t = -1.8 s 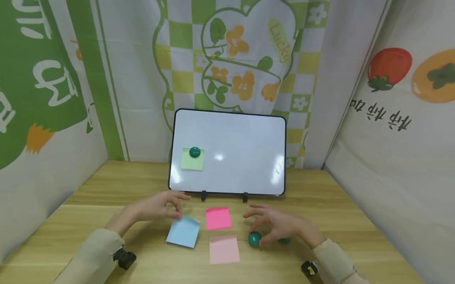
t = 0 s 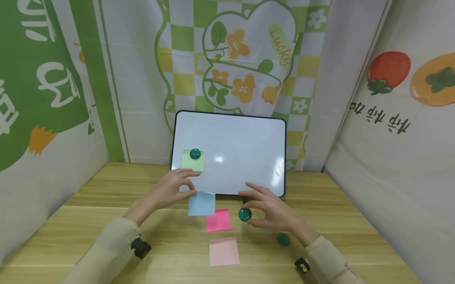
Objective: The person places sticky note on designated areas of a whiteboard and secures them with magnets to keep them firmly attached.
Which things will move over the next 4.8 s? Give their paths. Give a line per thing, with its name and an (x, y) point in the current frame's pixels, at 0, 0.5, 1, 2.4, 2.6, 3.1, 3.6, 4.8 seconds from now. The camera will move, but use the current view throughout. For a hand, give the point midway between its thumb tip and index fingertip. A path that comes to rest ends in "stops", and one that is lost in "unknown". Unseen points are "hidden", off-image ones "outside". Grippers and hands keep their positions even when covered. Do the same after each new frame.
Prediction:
light blue sticky note: (202, 204) (209, 197) (214, 191) (217, 182) (218, 179) (218, 174) (217, 172) (216, 167)
round green magnet: (245, 214) (241, 207) (237, 200) (229, 187) (229, 184) (227, 179) (223, 171) (222, 162)
left hand: (190, 193) (197, 185) (201, 181) (206, 172) (205, 170) (205, 165) (206, 163) (207, 158)
right hand: (238, 214) (233, 208) (230, 201) (223, 188) (222, 185) (220, 180) (217, 171) (216, 162)

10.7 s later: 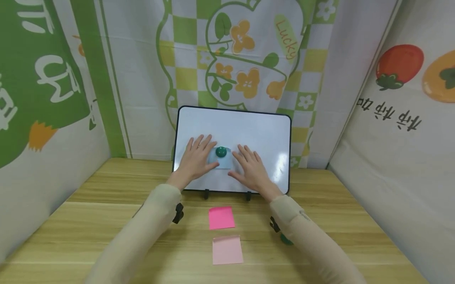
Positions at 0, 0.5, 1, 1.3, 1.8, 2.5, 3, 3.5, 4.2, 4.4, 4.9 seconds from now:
left hand: (212, 153) (212, 159) (212, 164) (213, 167) (211, 175) (214, 185) (213, 187) (213, 197) (212, 208) (212, 209) (208, 212)
right hand: (225, 162) (233, 169) (238, 174) (244, 176) (249, 183) (256, 190) (262, 193) (267, 200) (270, 210) (269, 213) (270, 215)

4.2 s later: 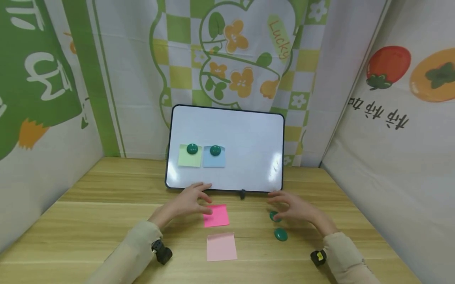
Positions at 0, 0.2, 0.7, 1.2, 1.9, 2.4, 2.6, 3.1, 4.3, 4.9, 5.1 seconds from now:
hot pink sticky note: (216, 216) (216, 216) (218, 217) (211, 221) (213, 221) (213, 221) (213, 221) (214, 221) (214, 218) (222, 211) (225, 205)
round green magnet: (274, 216) (274, 216) (274, 216) (275, 216) (275, 217) (275, 217) (275, 217) (275, 216) (273, 208) (271, 197) (270, 194)
left hand: (206, 206) (206, 207) (203, 211) (203, 209) (205, 209) (205, 210) (205, 209) (205, 208) (205, 205) (212, 198) (215, 194)
right hand: (263, 208) (263, 211) (264, 213) (264, 214) (265, 214) (266, 216) (265, 216) (265, 215) (263, 206) (261, 196) (260, 194)

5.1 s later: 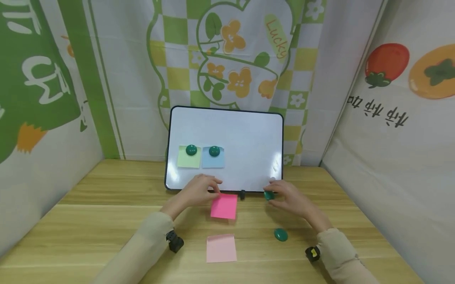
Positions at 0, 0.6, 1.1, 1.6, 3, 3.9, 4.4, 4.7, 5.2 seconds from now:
hot pink sticky note: (224, 206) (231, 192) (235, 183) (237, 175) (234, 160) stops
round green magnet: (269, 194) (266, 189) (261, 180) (258, 172) (243, 156) (239, 153) (238, 152) stops
left hand: (214, 194) (219, 181) (222, 172) (225, 165) (223, 150) stops
right hand: (260, 194) (256, 188) (252, 181) (248, 173) (234, 156) (230, 151) stops

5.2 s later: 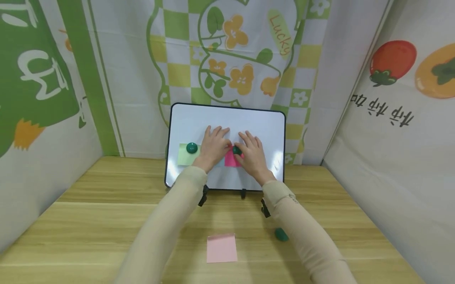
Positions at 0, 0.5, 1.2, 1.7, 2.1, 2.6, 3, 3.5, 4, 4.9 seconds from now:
left hand: (225, 146) (225, 146) (218, 148) (217, 149) (217, 150) (217, 153) (213, 157) (209, 167) (209, 177) (213, 198)
right hand: (229, 149) (229, 150) (236, 155) (246, 163) (251, 171) (254, 178) (254, 183) (256, 191) (258, 196) (267, 213)

